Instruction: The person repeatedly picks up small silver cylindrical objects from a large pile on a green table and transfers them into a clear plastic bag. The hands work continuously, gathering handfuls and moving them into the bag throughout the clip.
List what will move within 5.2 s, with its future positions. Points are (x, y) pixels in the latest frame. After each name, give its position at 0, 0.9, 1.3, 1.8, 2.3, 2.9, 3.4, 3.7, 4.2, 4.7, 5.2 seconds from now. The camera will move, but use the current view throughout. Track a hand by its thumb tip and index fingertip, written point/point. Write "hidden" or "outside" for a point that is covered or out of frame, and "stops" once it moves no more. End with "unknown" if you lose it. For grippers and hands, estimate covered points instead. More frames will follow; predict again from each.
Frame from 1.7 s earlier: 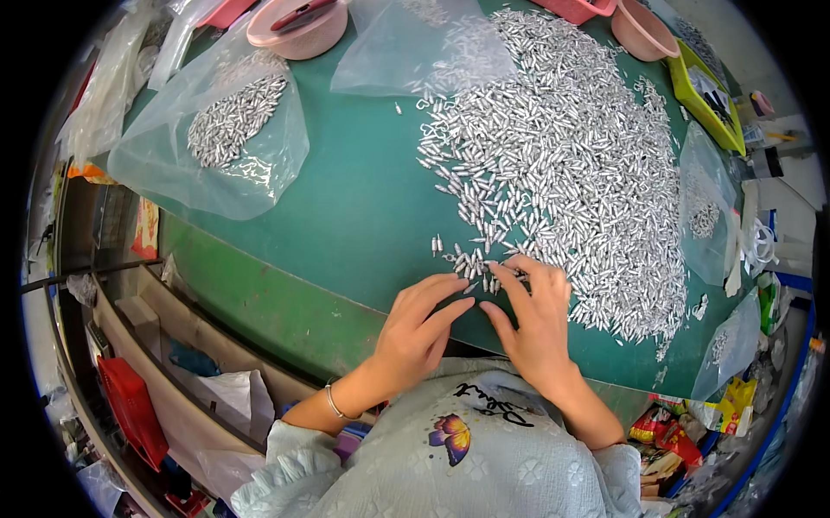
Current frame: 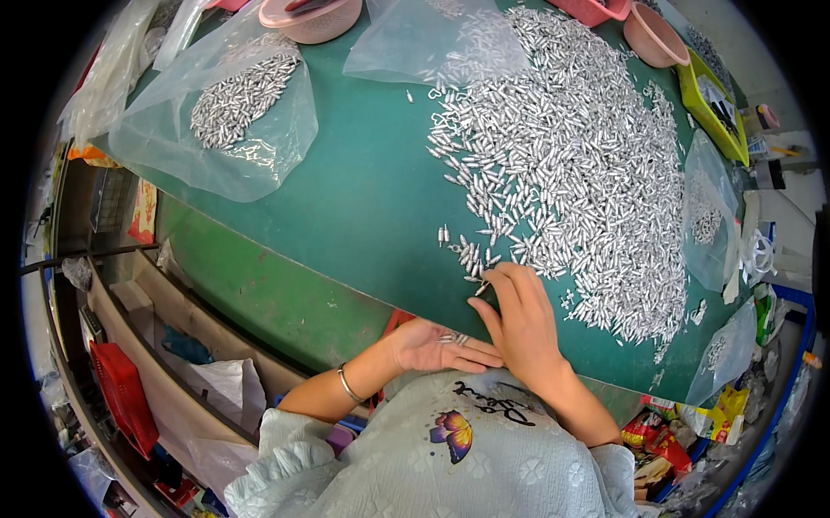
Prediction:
handful of silver cylindrical beads: (453, 339) (439, 333) (428, 329) (422, 326) (426, 327) (436, 330) (434, 330) (433, 333) (432, 334) (443, 341) (447, 344)
left hand: (459, 304)/(495, 333) (435, 288)/(479, 314) (422, 281)/(468, 311) (416, 286)/(448, 304) (426, 305)/(457, 321) (437, 303)/(471, 317) (451, 313)/(457, 319) (438, 307)/(464, 318) (432, 293)/(467, 319) (452, 323)/(472, 327) (460, 332)/(475, 329)
right hand: (483, 302)/(485, 283) (463, 337)/(459, 319) (446, 305)/(449, 276) (424, 320)/(413, 292) (471, 268)/(473, 250) (454, 348)/(449, 328) (416, 215)/(414, 201) (444, 232)/(444, 211) (458, 333)/(446, 313) (518, 248)/(519, 232) (555, 232)/(559, 224)

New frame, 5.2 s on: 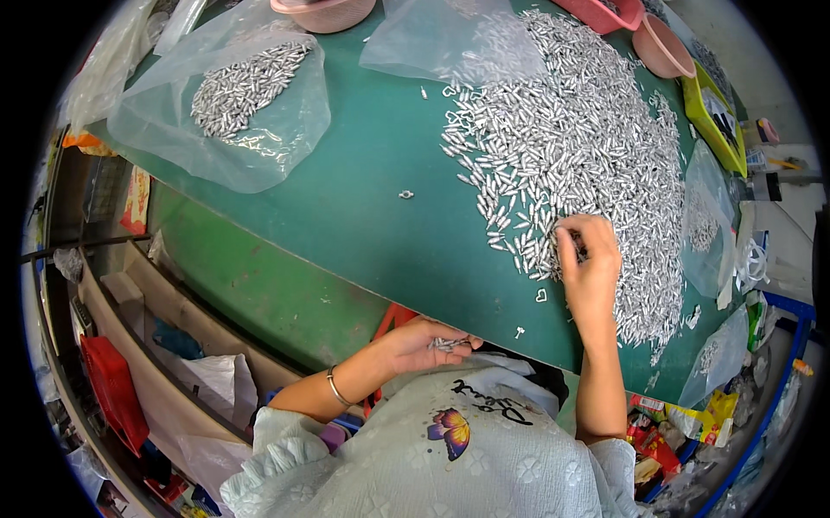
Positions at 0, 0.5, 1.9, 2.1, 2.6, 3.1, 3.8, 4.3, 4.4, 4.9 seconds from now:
left hand: (463, 331)/(478, 328) (457, 305)/(475, 329) (439, 292)/(474, 314) (445, 291)/(482, 318) (442, 293)/(480, 317) (447, 294)/(484, 322) (444, 297)/(481, 316) (472, 330)/(492, 338) (466, 329)/(489, 337) (458, 307)/(491, 331)
right hand: (561, 235)/(565, 227) (494, 265)/(504, 226) (449, 359)/(444, 339) (469, 339)/(471, 309) (471, 326)/(470, 304) (422, 243)/(417, 207) (467, 354)/(461, 337) (503, 321)/(507, 294) (508, 325)/(509, 297) (484, 337)/(478, 311)

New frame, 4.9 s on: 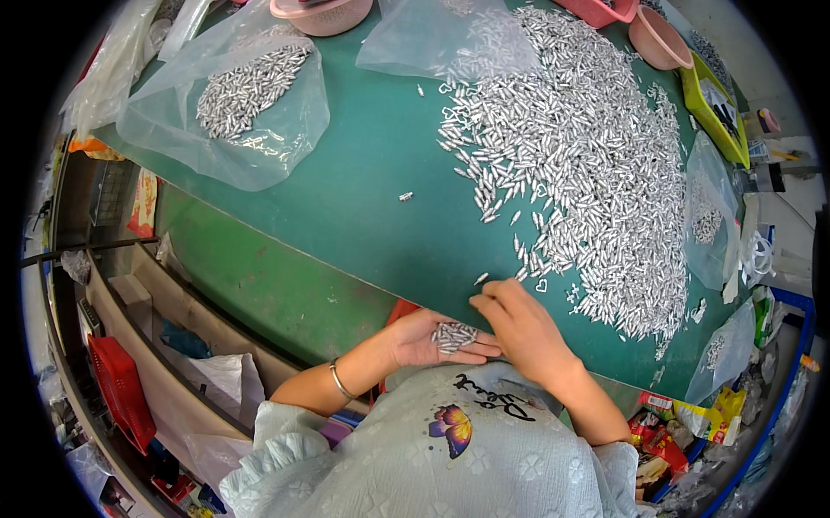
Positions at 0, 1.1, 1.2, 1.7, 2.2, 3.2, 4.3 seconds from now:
handful of silver cylindrical beads: (454, 337) (417, 359) (375, 304) hidden hidden hidden hidden
left hand: (460, 301)/(493, 325) (429, 323)/(451, 351) (376, 258)/(409, 277) (230, 101)/(228, 81) (295, 212)/(292, 195) (491, 291)/(522, 248) (486, 280)/(507, 256)
right hand: (485, 330)/(478, 304) (505, 313)/(504, 303) (503, 314)/(501, 305) (498, 303)/(497, 296) (505, 296)/(502, 289) (512, 293)/(531, 252) (516, 285)/(523, 264)

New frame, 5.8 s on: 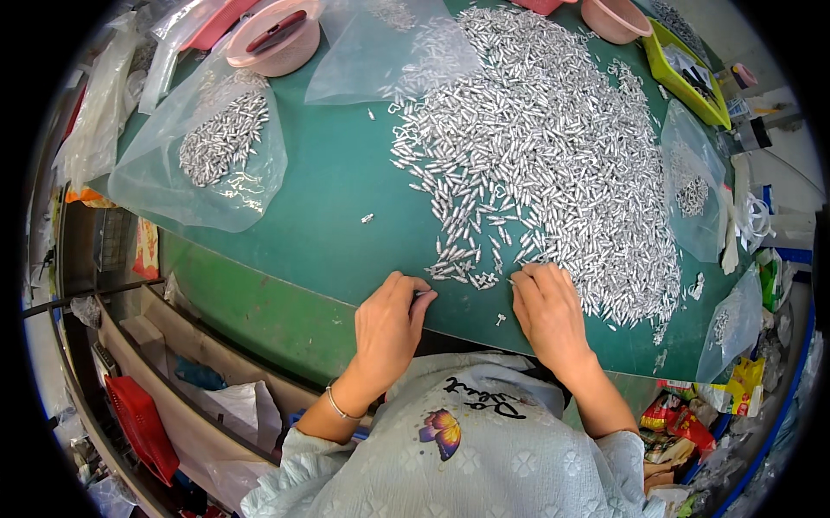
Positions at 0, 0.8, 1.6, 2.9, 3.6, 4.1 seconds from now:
left hand: (430, 294)/(422, 286) (470, 318)/(497, 307) (481, 331)/(482, 307) (452, 338)/(476, 349) (437, 332)/(470, 342) (439, 330)/(462, 341)
right hand: (518, 294)/(517, 277) (508, 284)/(506, 274) (504, 290)/(503, 275) (464, 332)/(471, 320) (485, 307)/(489, 296) (459, 305)/(461, 290)

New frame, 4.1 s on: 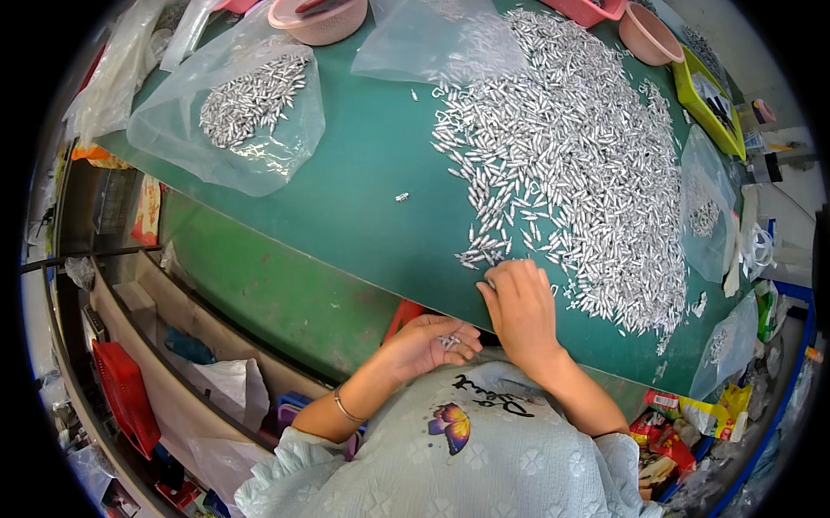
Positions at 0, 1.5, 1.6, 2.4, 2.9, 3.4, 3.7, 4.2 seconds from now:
handful of silver cylindrical beads: (449, 342) (454, 341) (454, 339) (457, 338) (462, 342) stops
left hand: (454, 320)/(475, 334) (463, 321)/(486, 332) (465, 319)/(487, 329) (468, 314)/(490, 335) (471, 317)/(495, 341) (476, 324)/(499, 339) (473, 317)/(493, 331) (475, 324)/(496, 334)
right hand: (481, 296)/(486, 281) (494, 303)/(501, 284) (493, 305)/(502, 281) (502, 300)/(506, 278) (499, 302)/(502, 289) (509, 307)/(516, 292) (493, 333)/(494, 320) (493, 336)/(490, 319)

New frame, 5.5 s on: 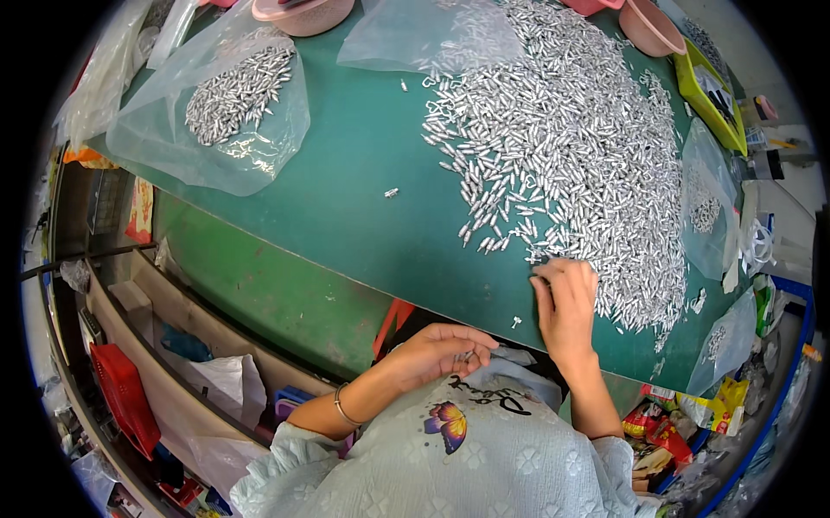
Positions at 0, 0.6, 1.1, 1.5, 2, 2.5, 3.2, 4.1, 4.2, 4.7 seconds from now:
handful of silver cylindrical beads: (464, 356) (469, 359) (448, 341) (452, 337) (453, 331) (449, 334) (453, 332) stops
left hand: (471, 344)/(495, 347) (476, 347)/(498, 351) (454, 318)/(477, 335) (458, 314)/(480, 329) (454, 314)/(474, 318) (455, 311)/(481, 322) (454, 314)/(486, 320) (465, 316)/(480, 320) stops
right hand: (529, 284)/(535, 272) (560, 269)/(566, 263) (485, 264)/(494, 236) (476, 306)/(476, 283) (470, 252)/(476, 222) (463, 280)/(471, 246) (478, 287)/(484, 265) (503, 243)/(510, 233) (501, 270)/(506, 260) (534, 239)/(535, 222)

